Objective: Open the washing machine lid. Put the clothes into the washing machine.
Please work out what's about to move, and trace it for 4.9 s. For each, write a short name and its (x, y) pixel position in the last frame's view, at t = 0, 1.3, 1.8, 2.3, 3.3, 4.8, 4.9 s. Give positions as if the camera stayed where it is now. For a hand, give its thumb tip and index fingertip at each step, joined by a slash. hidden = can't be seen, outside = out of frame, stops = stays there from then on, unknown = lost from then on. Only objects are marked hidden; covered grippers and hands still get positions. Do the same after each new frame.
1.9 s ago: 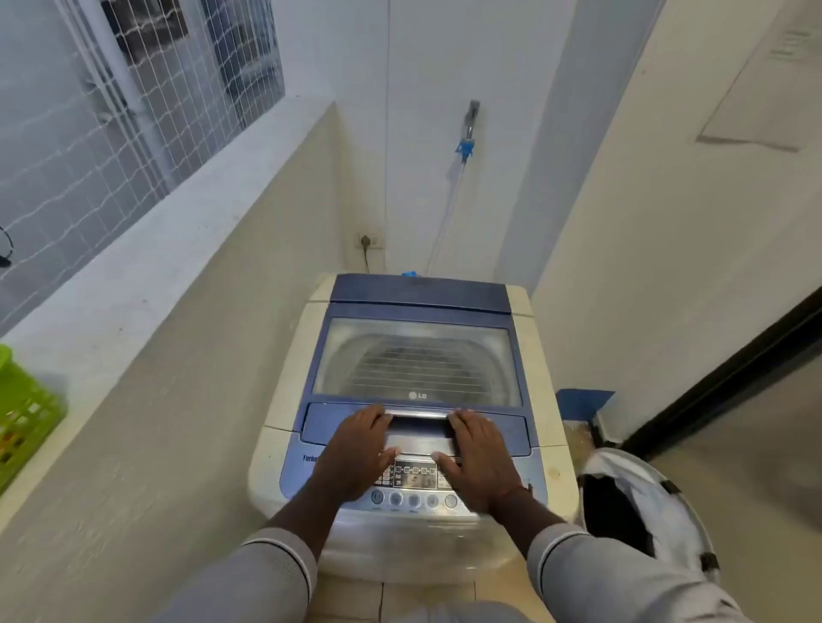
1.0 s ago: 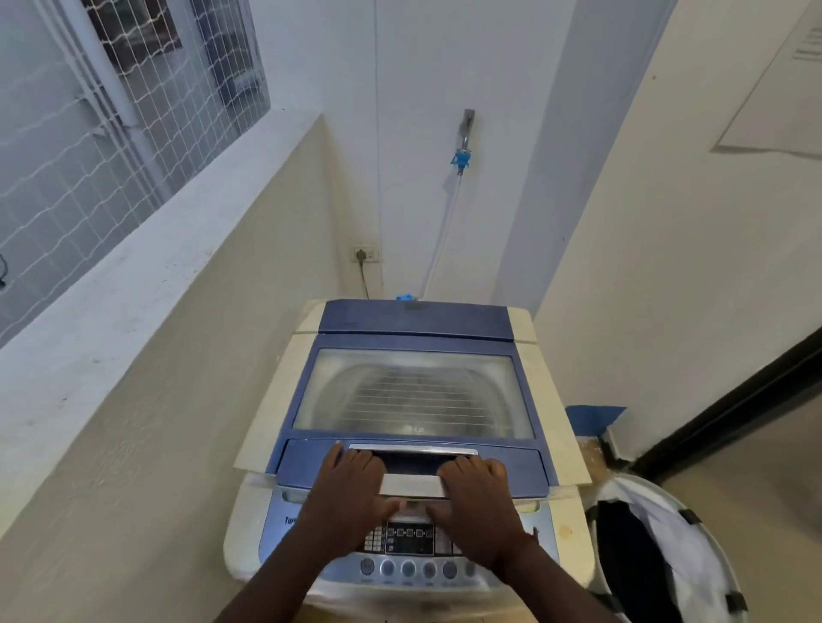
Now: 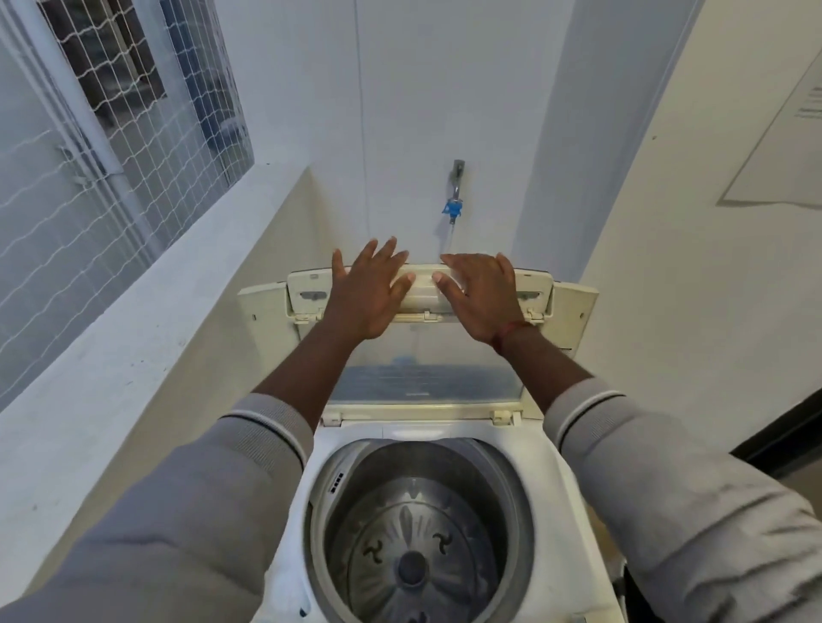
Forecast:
left hand: (410, 273)/(405, 251) (400, 429)/(377, 375) (418, 576)/(388, 507) (538, 607)/(514, 524) outside outside outside
right hand: (440, 271)/(442, 258) (440, 422)/(473, 366) (477, 587)/(511, 505) outside/(672, 548) outside outside outside

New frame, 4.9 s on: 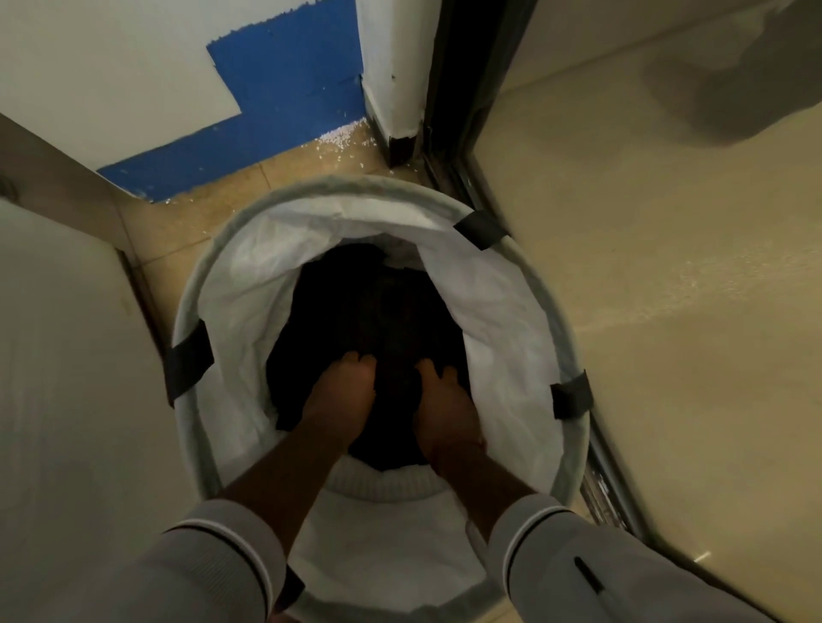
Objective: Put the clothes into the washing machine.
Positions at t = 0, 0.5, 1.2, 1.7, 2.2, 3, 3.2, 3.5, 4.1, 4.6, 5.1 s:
bundle of black clothes: (372, 349) (376, 376) hidden hidden hidden hidden hidden hidden hidden hidden hidden
left hand: (368, 376)/(368, 363) (395, 468)/(387, 448) unknown
right hand: (416, 394)/(417, 364) (422, 444)/(417, 492) unknown

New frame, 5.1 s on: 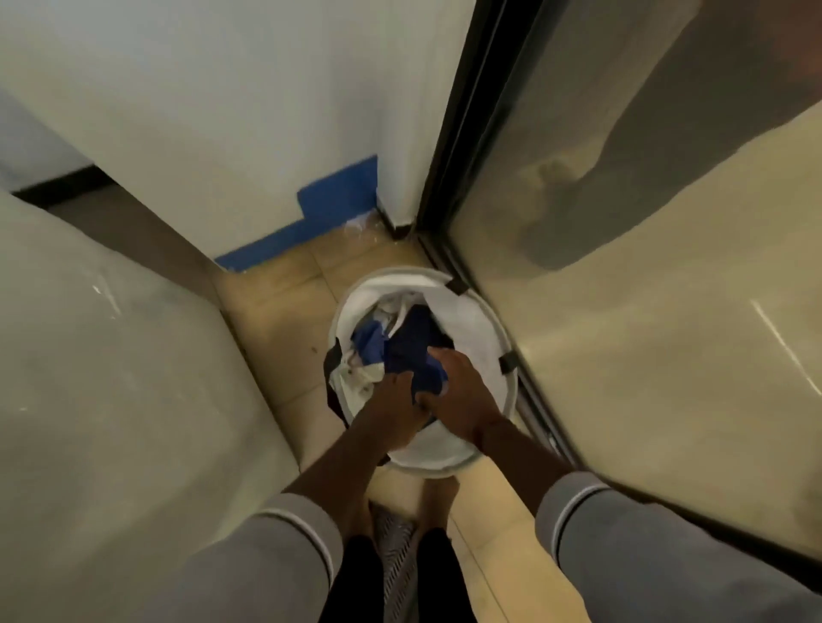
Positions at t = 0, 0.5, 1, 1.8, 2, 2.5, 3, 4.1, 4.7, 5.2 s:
bundle of navy and light clothes: (408, 344) (407, 342) (411, 358) (460, 291) (427, 217) hidden hidden outside stops
left hand: (422, 395)/(409, 376) (404, 358)/(371, 336) (406, 367)/(403, 373) (442, 419)/(427, 388) unknown
right hand: (413, 391)/(426, 351) (407, 369)/(430, 356) (425, 376)/(421, 372) (579, 453)/(530, 414) unknown

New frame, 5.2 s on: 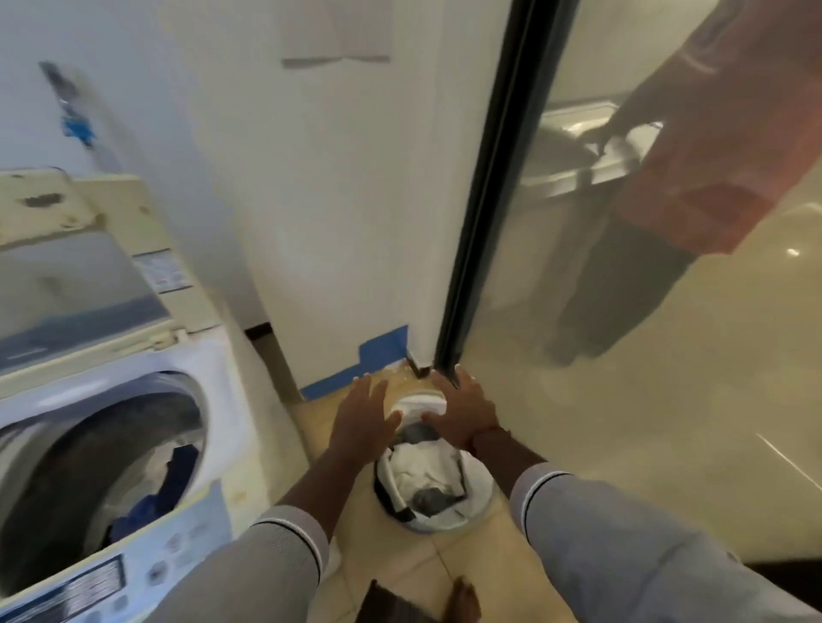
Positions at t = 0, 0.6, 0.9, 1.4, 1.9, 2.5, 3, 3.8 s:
bundle of white and grey-blue clothes: (424, 471) (424, 471) (424, 471) (423, 462) (437, 435) (454, 404) (468, 431) (459, 344)
left hand: (400, 413)/(383, 379) (428, 440)/(421, 425) (426, 474)/(420, 454) (418, 490)/(418, 483) (439, 444)/(431, 446) (457, 399)/(448, 390) (478, 385)/(465, 380) (439, 229)/(422, 222)
right hand: (421, 414)/(437, 371) (453, 448)/(460, 419) (437, 484)/(443, 460) (432, 487)/(431, 481) (447, 454)/(445, 453) (469, 383)/(467, 377) (492, 376)/(487, 368) (452, 231)/(453, 204)

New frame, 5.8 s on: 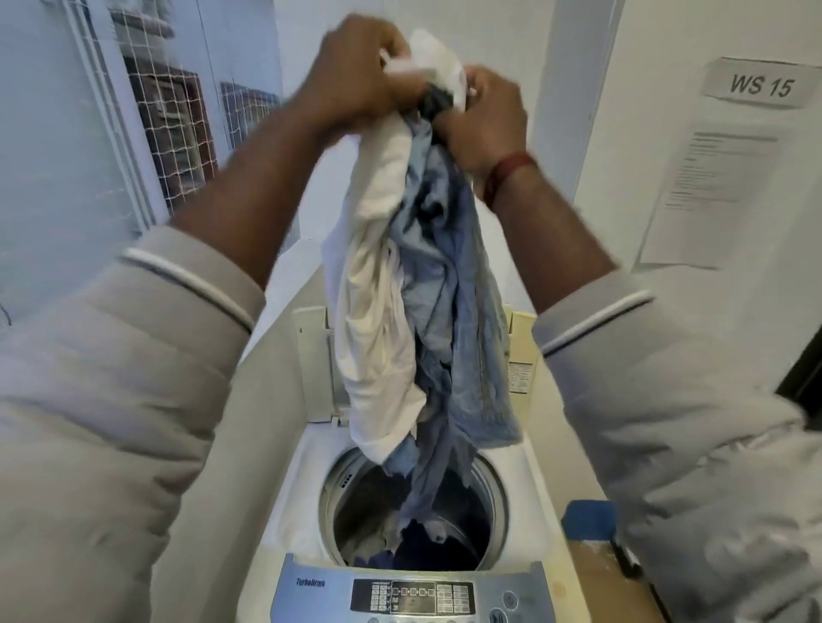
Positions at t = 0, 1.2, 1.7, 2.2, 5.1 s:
white garment: outside outside outside outside (576, 395)

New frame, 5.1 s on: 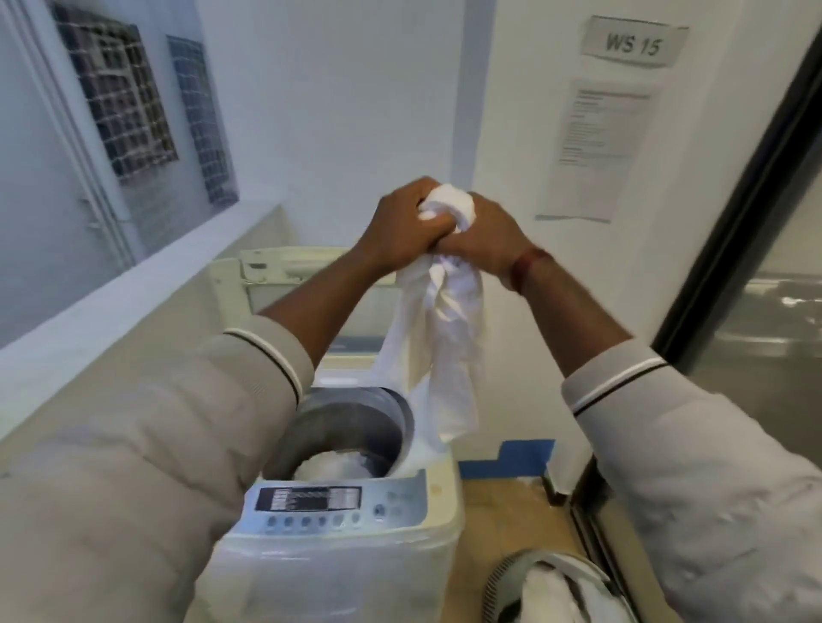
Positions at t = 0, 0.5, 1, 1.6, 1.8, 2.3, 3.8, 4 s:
white garment: (437, 321) (338, 299) (350, 463) (350, 463) (350, 463) (350, 463) hidden hidden
white cloth: (550, 597) (550, 597) (550, 597) (550, 597) (550, 597) (550, 597) (569, 606) (591, 591)
right hand: (432, 248)/(431, 217) (319, 231)/(320, 215) (325, 391)/(356, 352) (397, 416)/(421, 380) (488, 451)/(513, 415) (652, 611)/(674, 576) outside/(578, 619) outside/(603, 613)

